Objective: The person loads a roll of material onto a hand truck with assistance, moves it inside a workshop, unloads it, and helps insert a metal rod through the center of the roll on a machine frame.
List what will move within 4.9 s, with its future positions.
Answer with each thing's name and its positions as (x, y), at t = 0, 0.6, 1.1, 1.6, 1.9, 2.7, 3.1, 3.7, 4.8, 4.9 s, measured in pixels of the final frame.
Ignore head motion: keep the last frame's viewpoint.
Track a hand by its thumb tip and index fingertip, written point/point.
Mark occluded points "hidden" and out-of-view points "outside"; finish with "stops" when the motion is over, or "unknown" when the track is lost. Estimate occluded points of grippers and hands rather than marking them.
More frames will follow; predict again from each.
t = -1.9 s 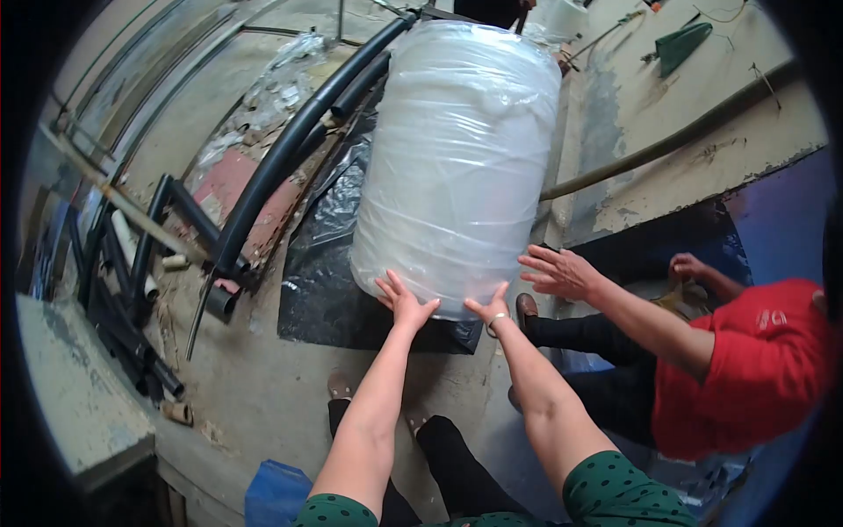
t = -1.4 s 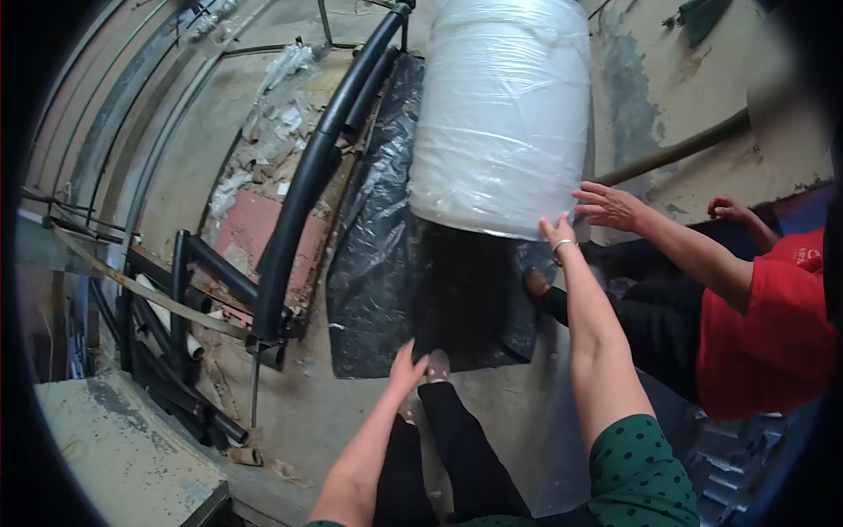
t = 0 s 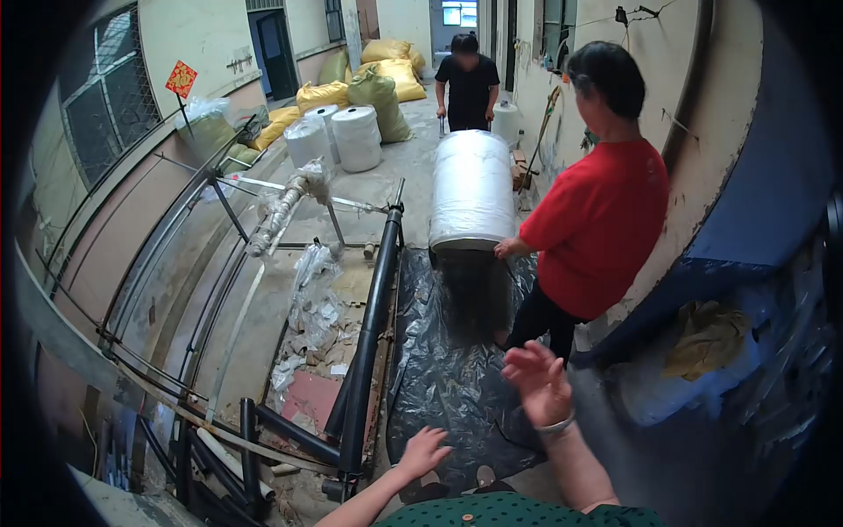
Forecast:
left hand: (448, 451)/(446, 435) (374, 464)/(368, 456) (377, 462)/(371, 454) (384, 469)/(379, 462) (386, 469)/(381, 463) (375, 470)/(370, 465) (377, 480)/(374, 478) (397, 500)/(398, 499) (393, 511)/(393, 511) (393, 514)/(392, 514)

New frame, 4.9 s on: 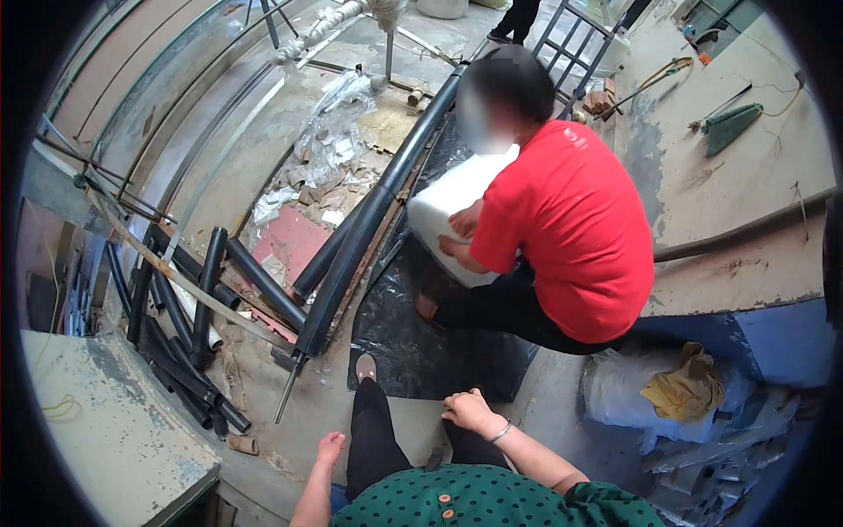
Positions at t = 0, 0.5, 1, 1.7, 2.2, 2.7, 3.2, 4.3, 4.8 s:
black plastic pipe sleeve: (342, 266) (342, 266) (342, 266) (342, 266) (288, 286) (247, 332) (219, 356) (223, 418) (219, 443)
long metal rod: (287, 393) (287, 393) (287, 393) (287, 393) (295, 382) (323, 226) (367, 229) stops
left hand: (343, 435)/(342, 432) (343, 424)/(343, 422) (296, 416)/(296, 416) (293, 406)/(280, 397) (286, 406)/(281, 408) (274, 417)/(266, 405) (255, 389)/(263, 389) (246, 461)/(254, 466) (240, 478)/(248, 483)
right hand: (444, 417)/(447, 407) (437, 413)/(440, 406) (381, 407)/(383, 399) (330, 332)/(341, 324) (305, 307)/(326, 305) (291, 375)/(289, 370) (267, 422)/(266, 415) (261, 433)/(263, 430) (253, 451)/(255, 448)

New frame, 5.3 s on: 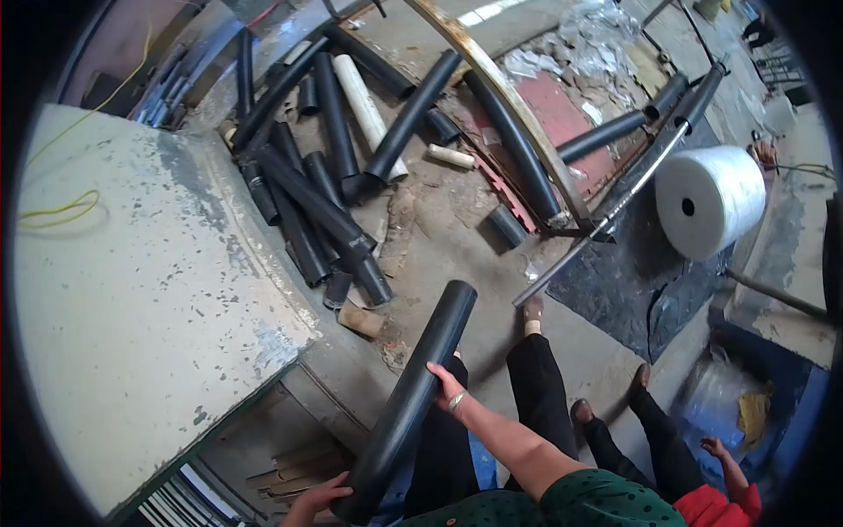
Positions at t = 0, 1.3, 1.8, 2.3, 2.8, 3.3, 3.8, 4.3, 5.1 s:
black plastic pipe sleeve: (411, 393) (415, 287) (409, 285) (406, 285) (386, 273) (368, 261) (350, 250) stops
left hand: (354, 488)/(359, 472) (408, 329)/(412, 302) (403, 327)/(405, 310) (441, 343)/(423, 331) (649, 321)/(635, 308) (735, 254)/(727, 249) (760, 227)/(753, 222) (752, 209)/(744, 201) (726, 193)/(718, 204)
right hand: (428, 364)/(419, 368) (468, 334)/(461, 324) (602, 380)/(593, 377) (682, 385)/(676, 382) (704, 383)/(698, 381) (735, 379)/(730, 381) (782, 300)/(780, 298) (787, 219)/(784, 218) (758, 168)/(759, 170)

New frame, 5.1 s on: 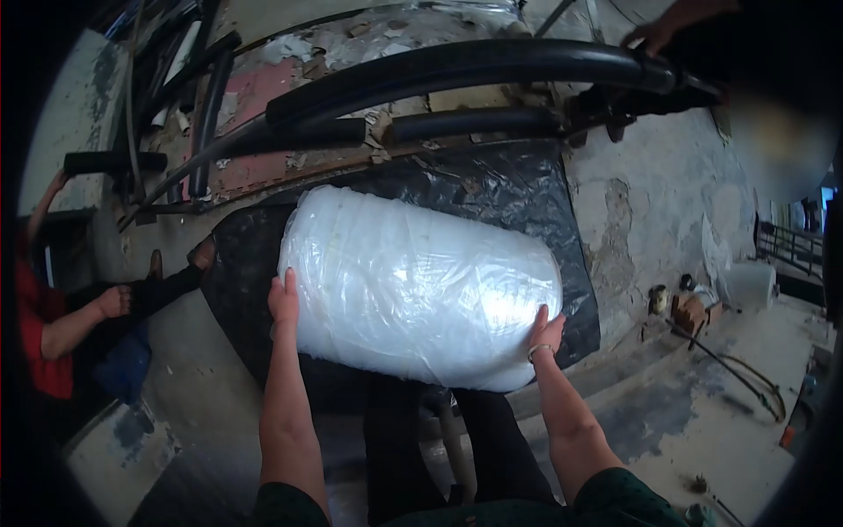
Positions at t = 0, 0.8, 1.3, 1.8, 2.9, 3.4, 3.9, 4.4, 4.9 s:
large white plastic-wrapped roll: (419, 290) (415, 288) (424, 277) (423, 276) (428, 252) (423, 215) (438, 207) (456, 207) (459, 212)
left hand: (290, 270)/(285, 280) (285, 293)/(284, 299) (289, 262)/(285, 273) (289, 257)/(284, 274) (430, 229)/(413, 198) (548, 248)/(548, 214) (549, 223)/(550, 192) (547, 227)/(551, 196) (545, 231)/(549, 200)
right hand: (543, 306)/(561, 313) (544, 316)/(558, 314) (551, 305)/(569, 300) (556, 289)/(574, 283) (567, 242)/(578, 247) (567, 169)/(575, 182) (574, 231)/(590, 223) (573, 236)/(592, 229) (573, 240)/(593, 232)

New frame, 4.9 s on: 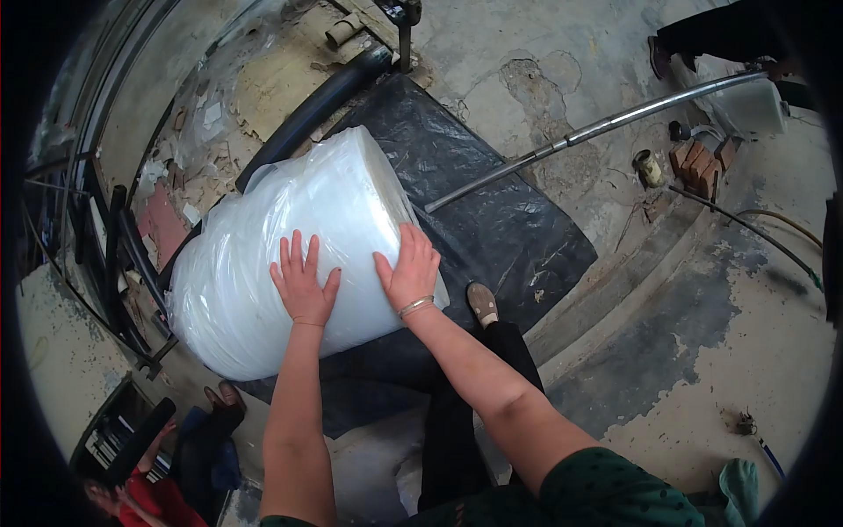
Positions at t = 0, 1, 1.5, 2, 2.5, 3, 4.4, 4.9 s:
large white plastic-wrapped roll: (303, 257) (283, 265) (281, 270) (272, 290) (267, 292) (265, 293) (292, 261) (285, 267)
left hand: (338, 270)/(316, 238) (334, 275)/(312, 243) (332, 274)/(309, 242) (325, 280)/(299, 247) unknown
right hand: (378, 257)/(406, 225) (375, 260)/(400, 230) (375, 259)/(397, 228) (336, 213)/(368, 192) (330, 212)/(366, 191) (315, 198)/(347, 174) (342, 205)/(358, 174) (349, 210)/(358, 173)

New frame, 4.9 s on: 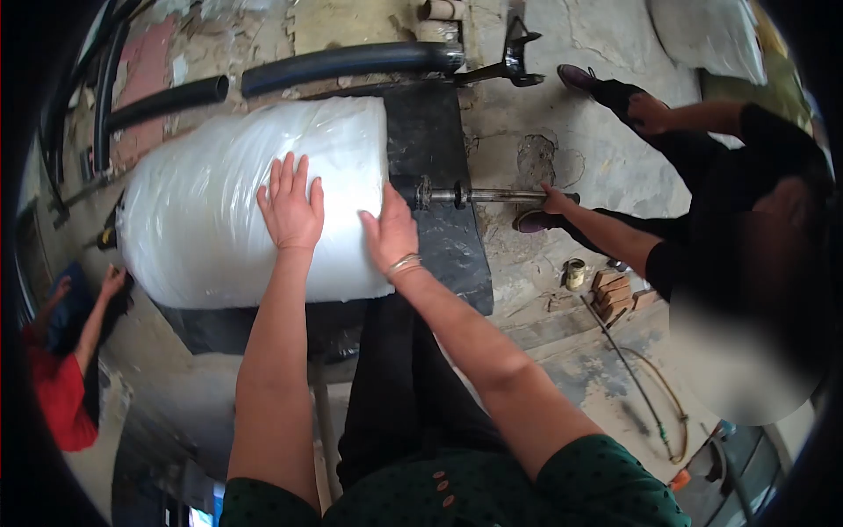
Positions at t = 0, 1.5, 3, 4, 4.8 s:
large white plastic-wrapped roll: (259, 207) (261, 226) (237, 117) (267, 89) (267, 89)
long metal rod: (487, 195) (464, 210) (582, 102) (569, 52) (621, 88)
left hand: (317, 183)/(305, 159) (508, 288)/(496, 277) (557, 206)/(544, 199) (549, 191)/(538, 181) (442, 380)/(431, 371)
right hand: (368, 216)/(393, 187) (487, 212)/(490, 206) (604, 123)/(599, 115) (588, 90)/(579, 59) (635, 220)/(632, 203)

